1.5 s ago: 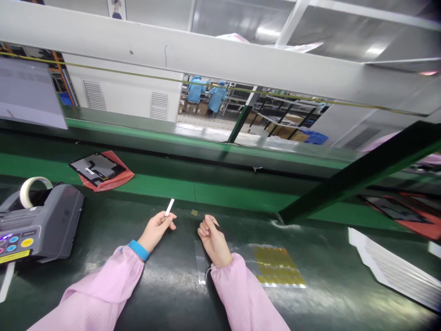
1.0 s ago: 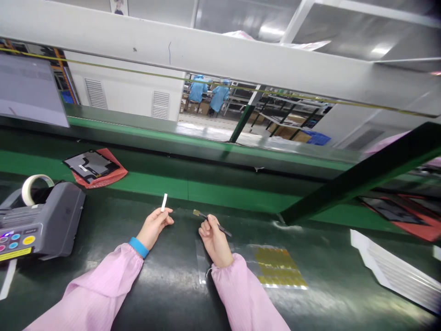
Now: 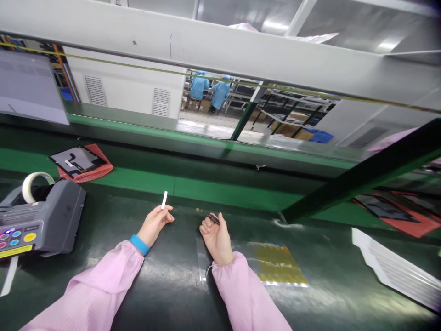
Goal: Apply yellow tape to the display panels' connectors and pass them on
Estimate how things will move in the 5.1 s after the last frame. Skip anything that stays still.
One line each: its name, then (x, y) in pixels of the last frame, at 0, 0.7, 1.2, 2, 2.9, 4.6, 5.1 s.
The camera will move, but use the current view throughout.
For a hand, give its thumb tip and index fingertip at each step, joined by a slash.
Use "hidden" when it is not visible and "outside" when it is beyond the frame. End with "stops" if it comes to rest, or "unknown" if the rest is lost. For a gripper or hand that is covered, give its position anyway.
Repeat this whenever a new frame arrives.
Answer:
white tape strip: (164, 200) (164, 200) (165, 200) hidden (166, 200) (157, 214) (151, 221)
small yellow tape piece: (199, 211) (203, 211) (201, 213) (203, 234) (196, 234) hidden hidden
right hand: (218, 211)/(212, 217) (217, 212)/(212, 215) (222, 211)/(212, 217) (220, 215)/(209, 226) (214, 215)/(206, 226) unknown

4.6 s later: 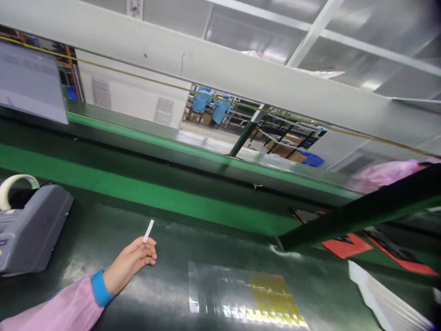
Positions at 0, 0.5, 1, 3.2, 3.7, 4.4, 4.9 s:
black tweezers: hidden hidden (224, 284) (275, 207) (280, 199) (186, 295) (179, 311)
white tape strip: (148, 231) (141, 238) (144, 236) (156, 222) (224, 256) (164, 317) outside
display panel with flex cable: (317, 222) (317, 222) (317, 222) (299, 214) (247, 230) (147, 262) (150, 254)
red bubble wrap bag: (336, 239) (336, 239) (336, 239) (292, 214) (218, 203) (135, 286) (137, 262)
small yellow tape piece: hidden hidden (197, 269) hidden hidden (154, 285) (146, 312)
left hand: (154, 249)/(154, 245) (143, 254)/(146, 254) (145, 252)/(148, 253) (156, 243)/(165, 234) (200, 230)/(222, 225) (129, 269)/(118, 244) outside/(128, 305)

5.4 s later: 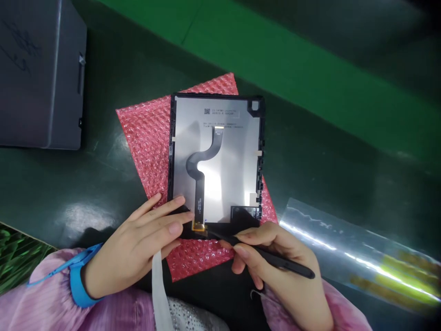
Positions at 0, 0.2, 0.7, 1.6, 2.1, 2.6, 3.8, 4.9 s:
black tweezers: (262, 254) (262, 254) (261, 254) (260, 253) (266, 252) hidden (220, 147) outside
white tape strip: (160, 290) (161, 289) (162, 289) (175, 301) (187, 302) (244, 310) (177, 166) outside
display panel with flex cable: (216, 165) (216, 165) (216, 165) (216, 165) (216, 165) (216, 165) (216, 165) outside
red bubble wrap bag: (195, 177) (195, 177) (195, 177) (195, 177) (195, 177) (195, 177) (195, 177) outside
left hand: (175, 238)/(195, 219) (176, 236)/(195, 218) (175, 236)/(193, 213) (171, 241)/(199, 249) (171, 240)/(200, 246) (183, 321)/outside (168, 206)/(183, 206) (329, 38)/outside
right hand: (234, 245)/(243, 247) (232, 244)/(243, 246) (230, 244)/(241, 246) (228, 243)/(239, 245) (240, 239)/(251, 243) unknown

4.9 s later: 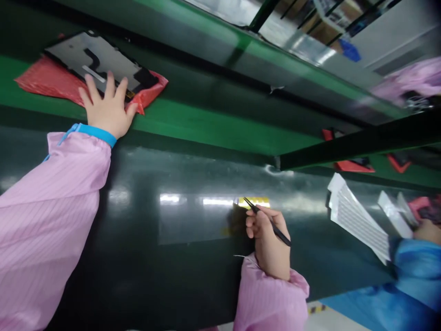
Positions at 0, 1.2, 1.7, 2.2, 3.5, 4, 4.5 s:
black tweezers: (268, 222) (276, 231) (273, 233) (262, 234) (217, 150) (245, 136) (268, 124)
white tape strip: (94, 74) (34, 60) (34, 60) (34, 60) (34, 60) (34, 60) hidden
white tape strip: hidden hidden hidden (21, 231) (74, 200) (80, 192) hidden
display panel with flex cable: (100, 64) (38, 49) stops
red bubble wrap bag: (86, 85) (31, 79) stops
display panel with flex cable: (350, 152) (350, 152) (350, 152) (350, 152) (350, 152) (308, 128) (291, 119)
red bubble wrap bag: (350, 164) (350, 164) (350, 164) (350, 164) (350, 164) (294, 122) (274, 108)
small yellow tape piece: hidden (248, 217) (241, 214) (233, 213) hidden hidden hidden
left hand: (139, 103)/(129, 76) (148, 235)/(173, 228) unknown
right hand: (259, 211)/(259, 210) (260, 220)/(267, 228) (254, 222)/(261, 229) (247, 222)/(254, 227) (207, 141)/(207, 144) unknown

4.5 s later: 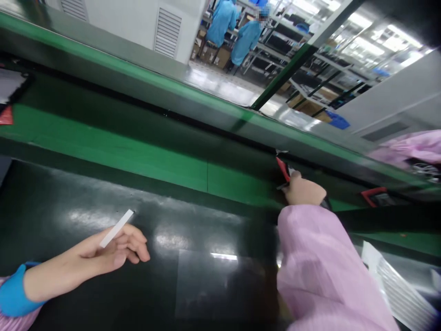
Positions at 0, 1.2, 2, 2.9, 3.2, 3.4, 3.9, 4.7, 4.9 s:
black tweezers: (285, 186) (236, 311) outside (173, 329) stops
white tape strip: hidden (20, 162) outside outside outside outside outside outside outside
display panel with flex cable: (307, 186) (149, 234) stops
red bubble wrap bag: (288, 173) (141, 179) (146, 177) stops
small yellow tape piece: hidden (252, 245) (144, 305) (139, 307) stops
right hand: (281, 182)/(289, 177) (204, 294)/(219, 311) (171, 318)/(172, 321) (157, 321)/(163, 329) (158, 324)/(163, 329) (158, 323)/(164, 326) (158, 326)/(164, 328) (157, 323)/(164, 328) (157, 323)/(164, 328)

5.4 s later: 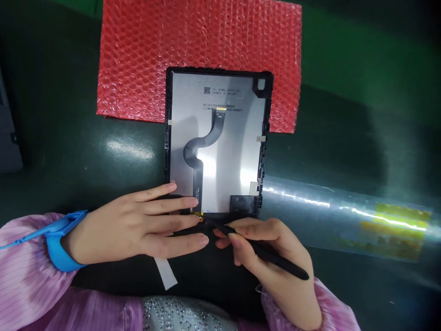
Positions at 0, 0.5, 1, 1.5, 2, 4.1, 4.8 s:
black tweezers: (259, 249) (340, 291) (370, 225) (222, 128) (215, 121) hidden (263, 221)
white tape strip: (165, 273) (197, 256) (242, 232) (183, 164) (181, 155) hidden (267, 151)
display panel with flex cable: (217, 147) (217, 147) (217, 147) (217, 147) (217, 147) (217, 147) (295, 192)
red bubble wrap bag: (201, 60) (201, 60) (201, 60) (201, 60) (201, 60) hidden (136, 217)
small yellow tape piece: (199, 217) (193, 212) (193, 212) (193, 212) (193, 212) hidden (230, 195)
left hand: (171, 229)/(203, 242) (201, 314)/(239, 313) (194, 306)/(241, 315) (157, 199)/(183, 206) (146, 175)/(180, 171) unknown
right hand: (226, 237)/(242, 244) outside/(284, 328) (254, 225)/(325, 238) (187, 150)/(211, 141) (181, 146)/(208, 134) unknown

